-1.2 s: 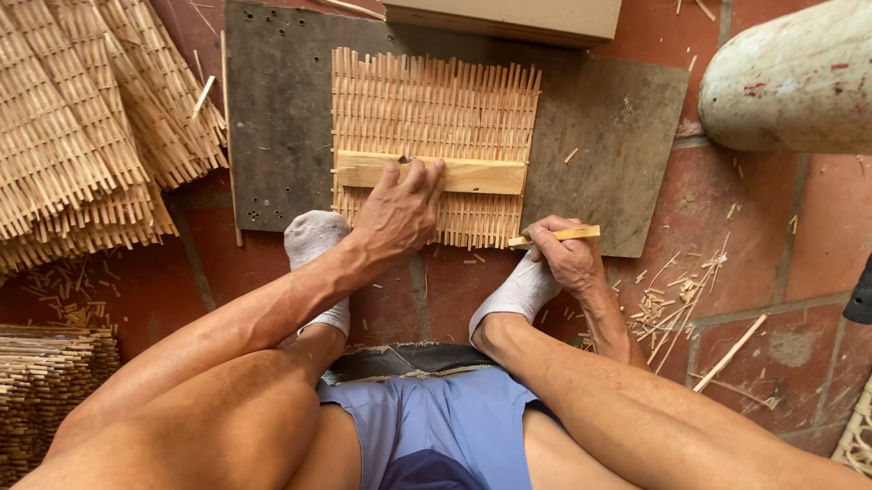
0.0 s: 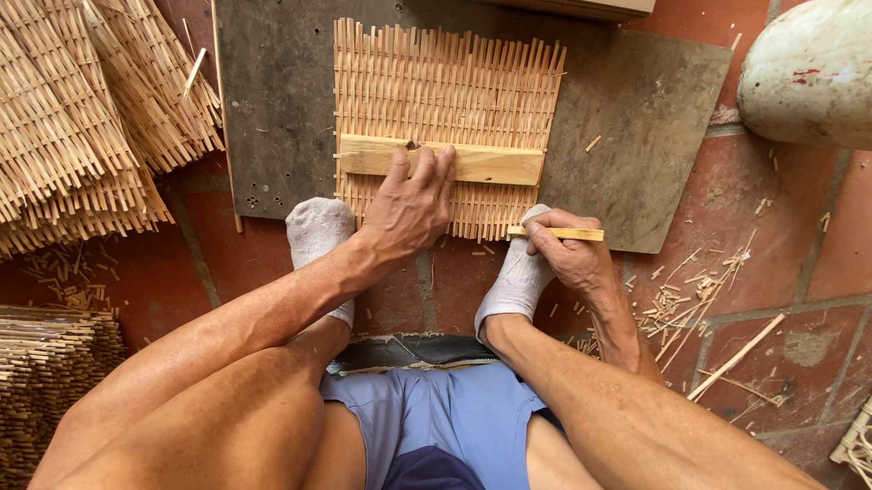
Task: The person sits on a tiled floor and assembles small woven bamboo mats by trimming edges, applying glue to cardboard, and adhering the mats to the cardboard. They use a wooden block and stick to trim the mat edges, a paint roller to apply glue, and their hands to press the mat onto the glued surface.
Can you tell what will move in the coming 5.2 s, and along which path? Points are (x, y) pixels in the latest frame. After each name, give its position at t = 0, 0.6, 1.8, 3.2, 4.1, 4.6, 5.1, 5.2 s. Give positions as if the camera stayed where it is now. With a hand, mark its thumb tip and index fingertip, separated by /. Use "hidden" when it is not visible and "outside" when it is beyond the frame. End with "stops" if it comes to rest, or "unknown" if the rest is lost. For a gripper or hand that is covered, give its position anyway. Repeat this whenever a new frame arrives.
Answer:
thin flat wooden stick: (556, 233) (557, 227) (500, 210) (465, 194) (432, 192) (434, 190) (420, 196) (421, 190)
left hand: (439, 193)/(449, 153) (437, 194)/(449, 156) (436, 172)/(455, 154) stops
right hand: (532, 229)/(525, 232) (527, 216)/(520, 223) (475, 207)/(472, 219) (438, 195)/(436, 200) (409, 193)/(410, 193) (412, 188)/(410, 189) (398, 192)/(394, 196) (400, 188)/(395, 191)

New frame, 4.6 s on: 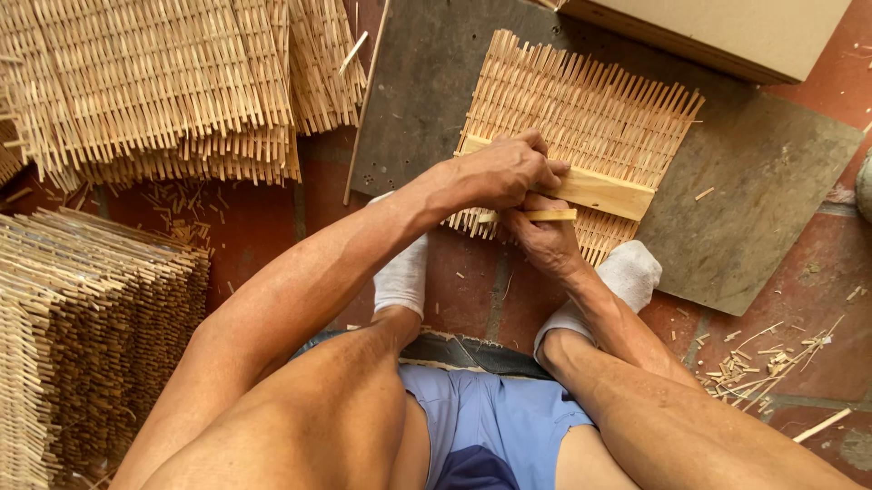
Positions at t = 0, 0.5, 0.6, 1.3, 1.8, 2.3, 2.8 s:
thin flat wooden stick: (527, 216) (512, 219) (515, 214) (641, 252) (596, 264) (591, 252) (695, 312)
left hand: (543, 194)/(556, 190) (535, 192)/(560, 181) (535, 196)/(557, 184) (525, 179)/(555, 189) (517, 198)/(548, 198) (520, 195)/(547, 196) (546, 173)/(564, 153)
right hand: (507, 210)/(503, 210) (492, 211)/(485, 214) (495, 208)/(488, 209) (615, 235)/(605, 240) (579, 253)/(573, 261) (568, 243)/(564, 247) (669, 305)/(672, 323)

